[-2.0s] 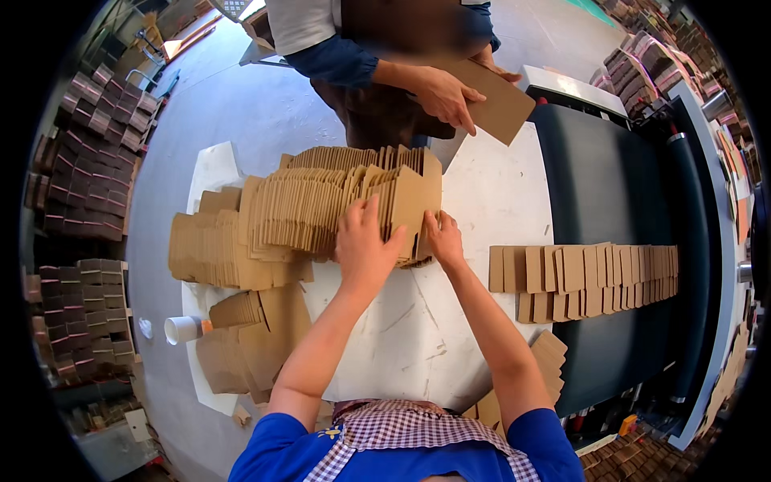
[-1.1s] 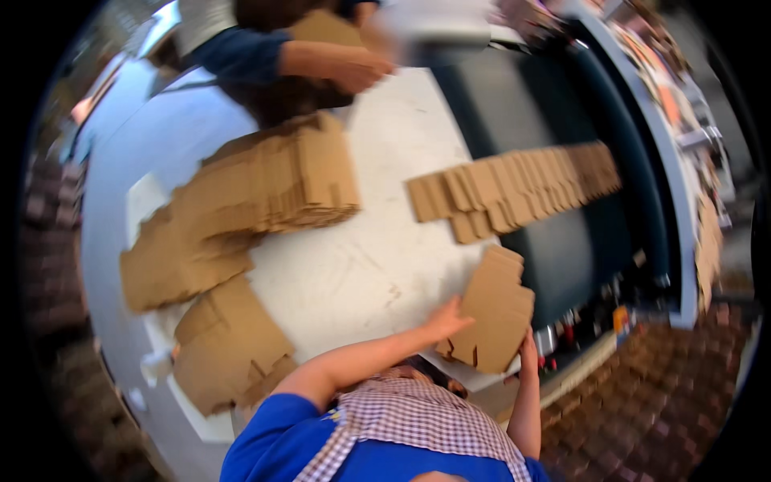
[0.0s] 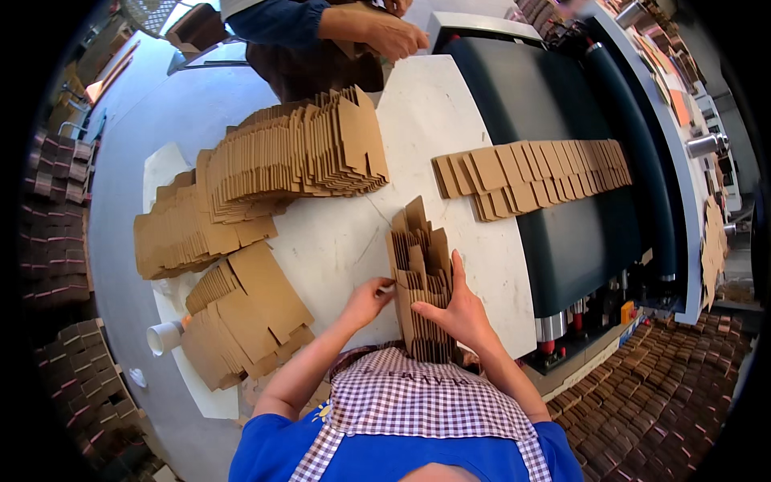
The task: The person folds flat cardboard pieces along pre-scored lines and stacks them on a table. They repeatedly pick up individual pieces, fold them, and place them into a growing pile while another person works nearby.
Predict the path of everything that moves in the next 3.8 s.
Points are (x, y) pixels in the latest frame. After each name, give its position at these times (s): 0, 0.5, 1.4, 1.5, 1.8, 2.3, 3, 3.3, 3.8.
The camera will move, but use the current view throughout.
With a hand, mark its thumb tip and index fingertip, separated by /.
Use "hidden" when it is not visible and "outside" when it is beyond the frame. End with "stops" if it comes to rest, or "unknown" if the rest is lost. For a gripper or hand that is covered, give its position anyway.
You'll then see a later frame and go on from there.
small stack of brown cardboard blanks: (423, 283) (423, 286) (350, 303) (332, 312) (258, 307) (277, 293) (304, 269) stops
large batch of brown cardboard blanks: (518, 176) (518, 176) (518, 176) (518, 176) (518, 176) (518, 176) (518, 176) (530, 173) (566, 158)
left hand: (392, 295)/(386, 276) (427, 268)/(445, 271) (369, 307)/(348, 281) (346, 309)/(325, 286) (247, 317)/(235, 304) (229, 335)/(228, 325) (445, 177)/(424, 172) (439, 164)/(428, 165) (525, 163)/(514, 154)
right hand: (417, 308)/(461, 256) (424, 318)/(438, 281) (387, 301)/(384, 286) (366, 305)/(367, 285) (294, 300)/(310, 263) (295, 303)/(311, 269) (474, 261)/(470, 260) (506, 213)/(494, 217) (552, 192)/(540, 196)

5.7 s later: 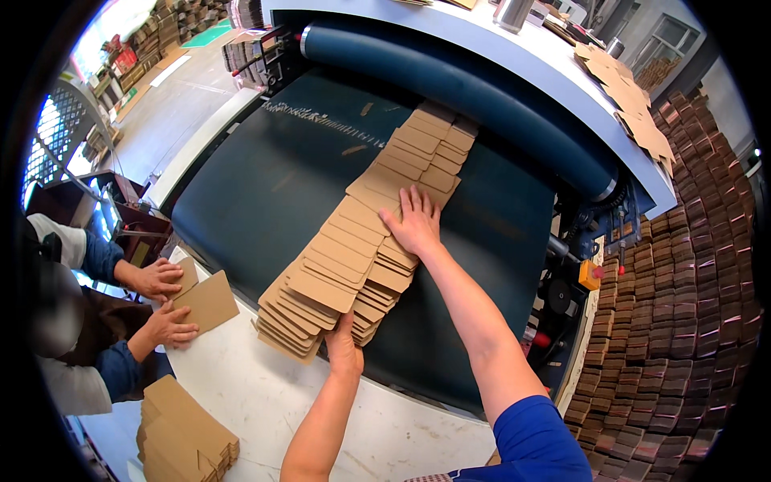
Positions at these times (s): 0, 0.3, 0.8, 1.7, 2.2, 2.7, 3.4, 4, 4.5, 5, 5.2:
large batch of brown cardboard blanks: (347, 268) (343, 266) (320, 315) (303, 458) (298, 458) (313, 452) (285, 462) (283, 457) (277, 470) (276, 468) (286, 476)
thin stack of folded cardboard blanks: hidden hidden hidden hidden hidden hidden (348, 424) (314, 438) (335, 423) (361, 406) (406, 406)
left hand: (349, 309)/(334, 296) (350, 301)/(334, 290) (314, 379)/(297, 367) outside/(316, 470) (331, 480)/(300, 459) (338, 477)/(282, 452) (319, 479)/(295, 462) (326, 475)/(302, 458) (303, 480)/(286, 464) outside/(270, 467) outside/(269, 468)

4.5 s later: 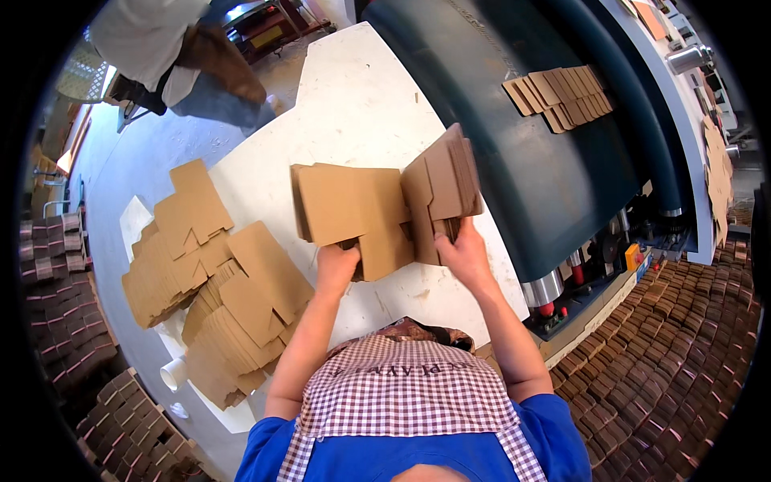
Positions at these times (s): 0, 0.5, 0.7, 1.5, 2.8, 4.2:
large batch of brown cardboard blanks: (349, 217) (344, 219) (344, 234) (367, 220) stops
thin stack of folded cardboard blanks: (441, 196) (462, 201) (479, 234) (465, 247) stops
left hand: (367, 239)/(354, 223) (338, 242)/(328, 223) (324, 248)/(322, 227) (363, 276)/(356, 240) (338, 248)/(339, 226) (349, 254)/(348, 234)
right hand: (441, 234)/(455, 203) (473, 229)/(485, 202) (506, 251)/(503, 228) (391, 271)/(401, 232) unknown

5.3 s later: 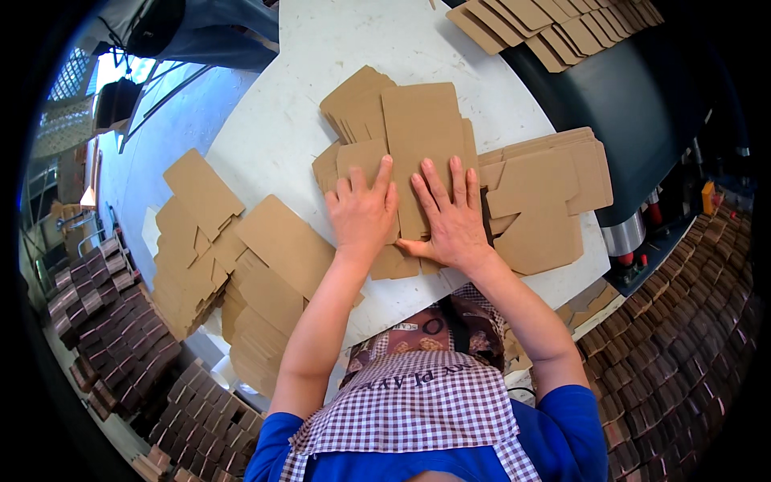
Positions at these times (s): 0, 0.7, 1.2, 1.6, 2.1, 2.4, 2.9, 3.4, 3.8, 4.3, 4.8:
large batch of brown cardboard blanks: (404, 175) (404, 175) (404, 175) (404, 175) (404, 175) (394, 167) (385, 225) (392, 240) (379, 269) (326, 279) (351, 289)
single folded cardboard blank: (407, 169) (381, 182) (587, 252) (566, 229) (465, 225) (409, 183) hidden hidden hidden hidden hidden
left hand: (386, 192)/(385, 165) (335, 226)/(308, 209) (514, 322)/(531, 317) (476, 306)/(485, 261) (389, 214)/(339, 196) (351, 179)/(347, 177) (349, 233)/(329, 200) (368, 209)/(368, 176) (378, 247)/(363, 211) (292, 277)/(300, 258) (340, 268)/(348, 260)
right hand: (402, 243)/(417, 176) (415, 191)/(451, 151) (600, 293)/(606, 250) (599, 271)/(604, 243) (461, 210)/(495, 166) (416, 193)/(464, 155) (421, 205)/(423, 196) (409, 252)/(427, 208) (386, 301)/(414, 234) (446, 255)/(448, 238) (411, 279)/(442, 219)

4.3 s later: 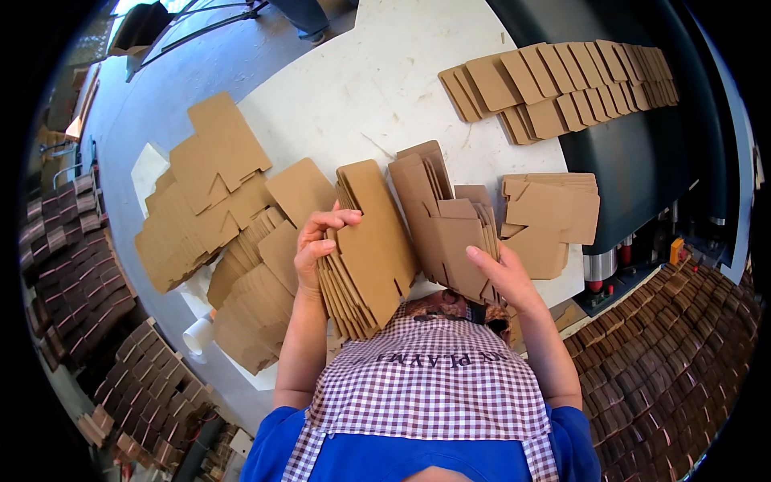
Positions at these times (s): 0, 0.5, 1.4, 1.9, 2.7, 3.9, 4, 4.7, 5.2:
large batch of brown cardboard blanks: (365, 251) (390, 263) (364, 258) (367, 261) (355, 244) (437, 216) stops
thin stack of folded cardboard blanks: (443, 227) (438, 234) (419, 235) (446, 225) (504, 219) (554, 223) stops
left hand: (330, 243)/(340, 227) (385, 242)/(392, 236) (334, 242)/(355, 222) (345, 261)/(340, 230) (309, 273)/(291, 231) (413, 204)/(413, 188) (415, 203)/(411, 192) (419, 264)/(391, 195) (415, 270)/(421, 232)
right hand: (470, 249)/(466, 236) (440, 263)/(467, 219) (415, 279)/(431, 228) (478, 240)/(486, 217) (553, 248)/(553, 223) (433, 234)/(442, 204) unknown

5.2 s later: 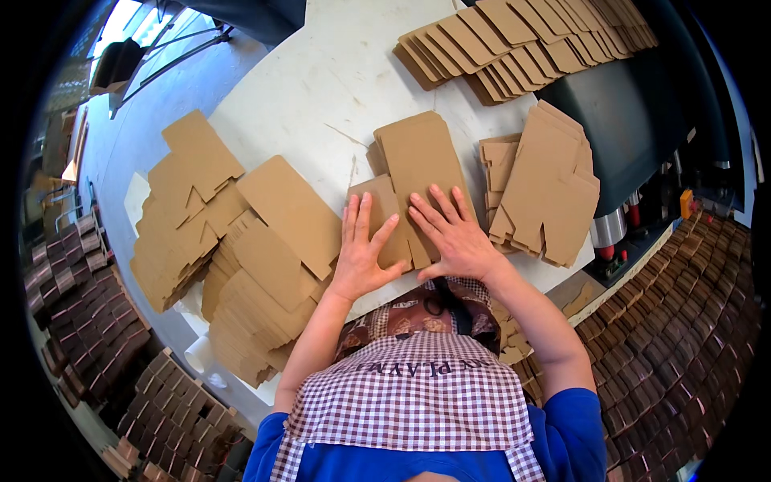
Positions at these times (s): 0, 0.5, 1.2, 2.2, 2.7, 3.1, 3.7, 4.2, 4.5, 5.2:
single folded cardboard blank: (414, 193) (414, 193) (414, 193) (414, 193) (414, 193) (395, 195) (532, 194) (540, 187) (542, 193) (557, 194)
left hand: (400, 258)/(397, 215) (396, 250)/(392, 215) (397, 250)/(398, 216) (395, 233)/(395, 206) (381, 229)/(352, 202) (366, 235)/(333, 203) (528, 292)/(542, 254) (507, 190)/(479, 162) (504, 196)/(488, 178) (395, 242)/(359, 218)
right hand: (420, 278)/(414, 209) (416, 272)/(414, 207) (417, 272)/(414, 208) (414, 270)/(410, 208) (406, 240)/(430, 184) (400, 221)/(432, 182) (526, 249)/(512, 226) (562, 223)/(570, 210) (575, 229)/(574, 217) (596, 212)/(607, 187)

